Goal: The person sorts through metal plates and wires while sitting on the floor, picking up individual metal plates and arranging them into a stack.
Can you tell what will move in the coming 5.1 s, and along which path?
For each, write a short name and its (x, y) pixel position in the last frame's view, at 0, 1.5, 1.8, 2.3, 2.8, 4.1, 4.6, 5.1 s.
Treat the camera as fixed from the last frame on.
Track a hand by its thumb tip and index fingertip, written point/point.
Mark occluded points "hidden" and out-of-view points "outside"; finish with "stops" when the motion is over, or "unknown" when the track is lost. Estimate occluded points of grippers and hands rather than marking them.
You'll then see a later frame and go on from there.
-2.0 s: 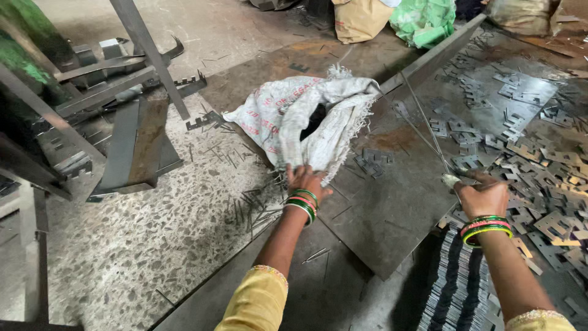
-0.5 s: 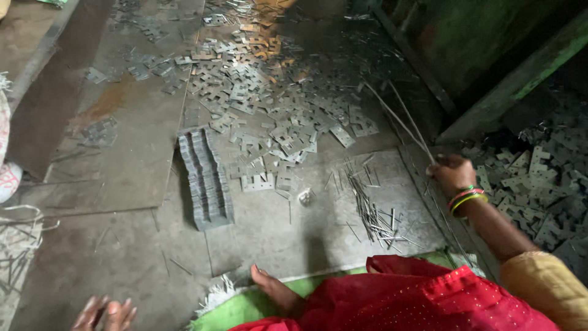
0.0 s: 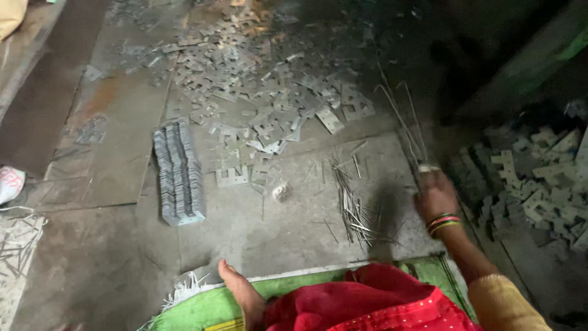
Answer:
notched metal hinge plate: hidden hidden hidden hidden (398, 146) (343, 178) (316, 158) (330, 208)
right hand: (413, 194)/(422, 174) (336, 199)/(343, 177) (351, 186)/(356, 177) (338, 202)/(343, 178) (394, 151)/(396, 145) (347, 179)/(347, 172) (329, 165)/(326, 157) (327, 202)/(327, 197)

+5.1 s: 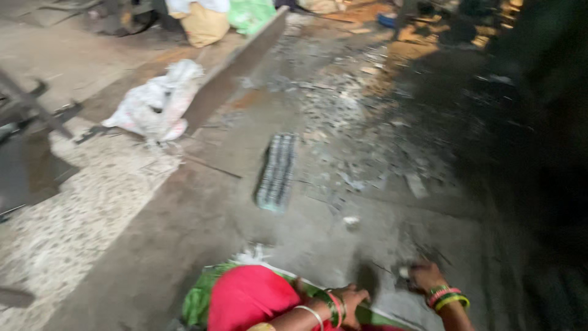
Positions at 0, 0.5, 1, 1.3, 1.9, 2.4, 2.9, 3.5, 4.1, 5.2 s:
notched metal hinge plate: (404, 274) (244, 126) (407, 214) (442, 269) hidden hidden hidden (402, 288) (440, 313) (480, 269)
notched metal hinge plate: hidden hidden hidden hidden hidden hidden hidden (360, 201) (370, 258) (363, 251)
left hand: (353, 323)/(363, 295) (338, 268)/(337, 247) (369, 282)/(366, 262) (374, 285)/(372, 267) (368, 283)/(368, 266) (376, 257)/(370, 247) (355, 204)/(345, 198) (361, 208)/(347, 197) (367, 256)/(356, 258) (376, 260)/(369, 259)
right hand: (404, 267)/(405, 263) (252, 125)/(248, 113) (403, 219)/(403, 212) (439, 271)/(446, 261) (416, 229)/(427, 217) (400, 277)/(395, 256) (379, 190)/(375, 179) (404, 285)/(398, 284) (445, 314)/(448, 311) (478, 265)/(489, 267)

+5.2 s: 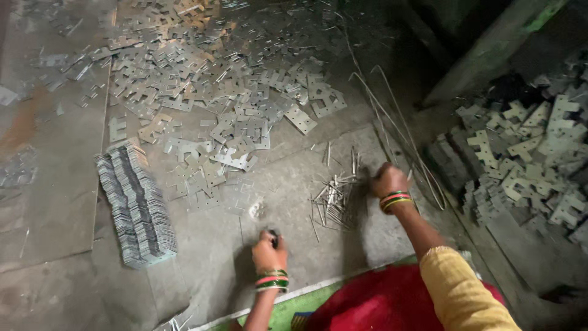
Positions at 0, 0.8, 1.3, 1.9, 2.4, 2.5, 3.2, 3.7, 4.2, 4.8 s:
bunch of short metal pins: (334, 200) (334, 200) (334, 200) (334, 200) (334, 200) (334, 200) (332, 208) (323, 205) (325, 199) (306, 193)
notched metal hinge plate: (377, 181) (364, 181) (389, 200) (359, 166) (396, 217) (388, 232) (366, 222) (368, 219) (357, 215) (333, 216)
notched metal hinge plate: (274, 239) (299, 195) (288, 215) (294, 204) (292, 205) (296, 196) (316, 195) (311, 196) (313, 212) (313, 218)
left hand: (290, 240)/(283, 244) (306, 195)/(302, 197) (298, 213)/(295, 215) (302, 205)/(296, 207) (299, 206)/(294, 209) (304, 198)/(298, 199) (318, 198)/(313, 198) (315, 199)/(309, 201) (312, 211)/(310, 209) (314, 215)/(310, 212)
right hand: (373, 179)/(382, 175) (373, 185)/(370, 179) (386, 204)/(392, 203) (364, 171)/(359, 164) (400, 217)/(405, 212) (390, 230)/(397, 231) (368, 228)/(373, 219) (368, 222)/(381, 207) (358, 219)/(370, 200) (334, 213)/(332, 192)

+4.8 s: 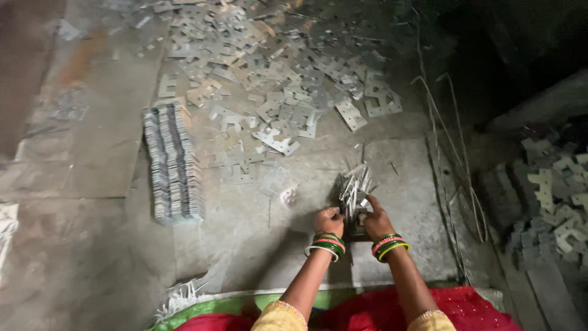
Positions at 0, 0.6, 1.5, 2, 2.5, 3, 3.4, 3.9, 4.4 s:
bent wire hook tool: (457, 156) (457, 156) (457, 156) (457, 156) (457, 156) (457, 156) (457, 156) (457, 156) (472, 142)
bunch of short metal pins: (354, 191) (235, 209) hidden hidden hidden hidden hidden hidden hidden
notched metal hinge plate: (362, 219) (274, 208) (52, 103) (250, 188) (376, 243) (359, 167) (403, 182) (357, 209) hidden
notched metal hinge plate: (340, 216) (245, 210) outside (128, 215) (281, 204) (291, 201) (294, 200) (309, 213) (298, 215)
left hand: (342, 213)/(338, 209) (245, 212)/(242, 211) outside (120, 219)/(122, 215) (276, 192)/(273, 190) (289, 199)/(289, 194) (296, 200)/(294, 192) (306, 204)/(305, 192) (302, 210)/(299, 194)
right hand: (364, 216)/(366, 194) (274, 202)/(269, 183) (51, 112)/(52, 88) (307, 163)/(311, 150) (389, 244)/(387, 234) (357, 170)/(359, 168) (405, 184)/(403, 175) (372, 205)/(364, 197) (472, 196)/(482, 198)

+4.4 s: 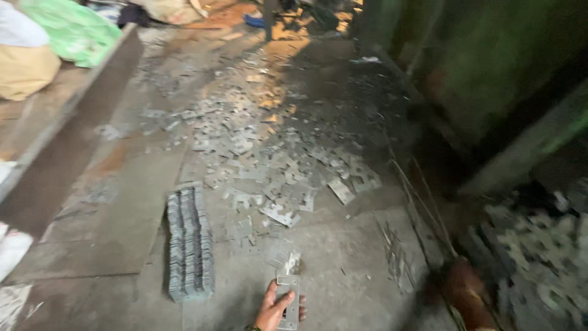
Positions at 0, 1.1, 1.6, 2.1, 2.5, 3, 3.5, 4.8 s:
bent wire hook tool: (436, 221) (243, 150) (305, 201) (327, 233) (238, 169) (292, 210) (352, 248) (349, 225)
notched metal hinge plate: (288, 302) (250, 277) (248, 277) (236, 285) (243, 287) (240, 283) (211, 281) (243, 277)
left hand: (291, 296)/(288, 279) (255, 278)/(241, 264) (249, 271)/(235, 258) (233, 275)/(223, 265) (241, 277)/(229, 268) (240, 274)/(230, 266) (212, 270)/(193, 271) (236, 262)/(226, 255)
right hand: (453, 272)/(463, 274) (248, 170)/(253, 164) (321, 228)/(319, 217) (348, 266)/(352, 258) (251, 190)/(259, 181) (318, 231)/(314, 220) (376, 268)/(374, 253) (344, 235)/(348, 221)

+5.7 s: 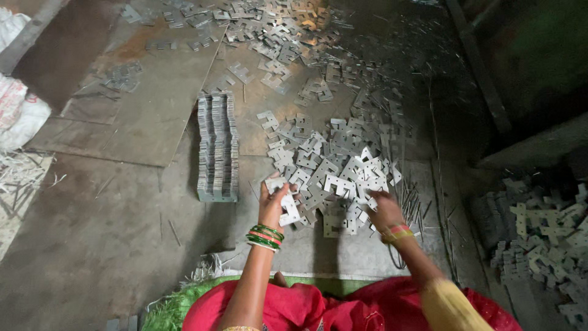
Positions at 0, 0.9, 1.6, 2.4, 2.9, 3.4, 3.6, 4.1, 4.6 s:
notched metal hinge plate: (284, 201) (300, 217) (299, 214) (297, 210) (299, 220) (300, 216) (295, 213) (286, 209) (285, 210)
left hand: (285, 187)/(277, 176) (308, 207)/(302, 193) (305, 210)/(299, 190) (301, 202)/(292, 183) (300, 200)/(300, 196) (302, 200)/(301, 194) (297, 196)/(294, 184) (269, 184)/(279, 181) (277, 187)/(288, 189)
right hand: (364, 208)/(369, 192) (387, 204)/(379, 186) (374, 200)/(370, 184) (363, 220)/(366, 206) (357, 209)/(365, 207) (345, 220)/(360, 208) (351, 211)/(353, 205) (327, 208)/(312, 197) (330, 185)/(312, 175)

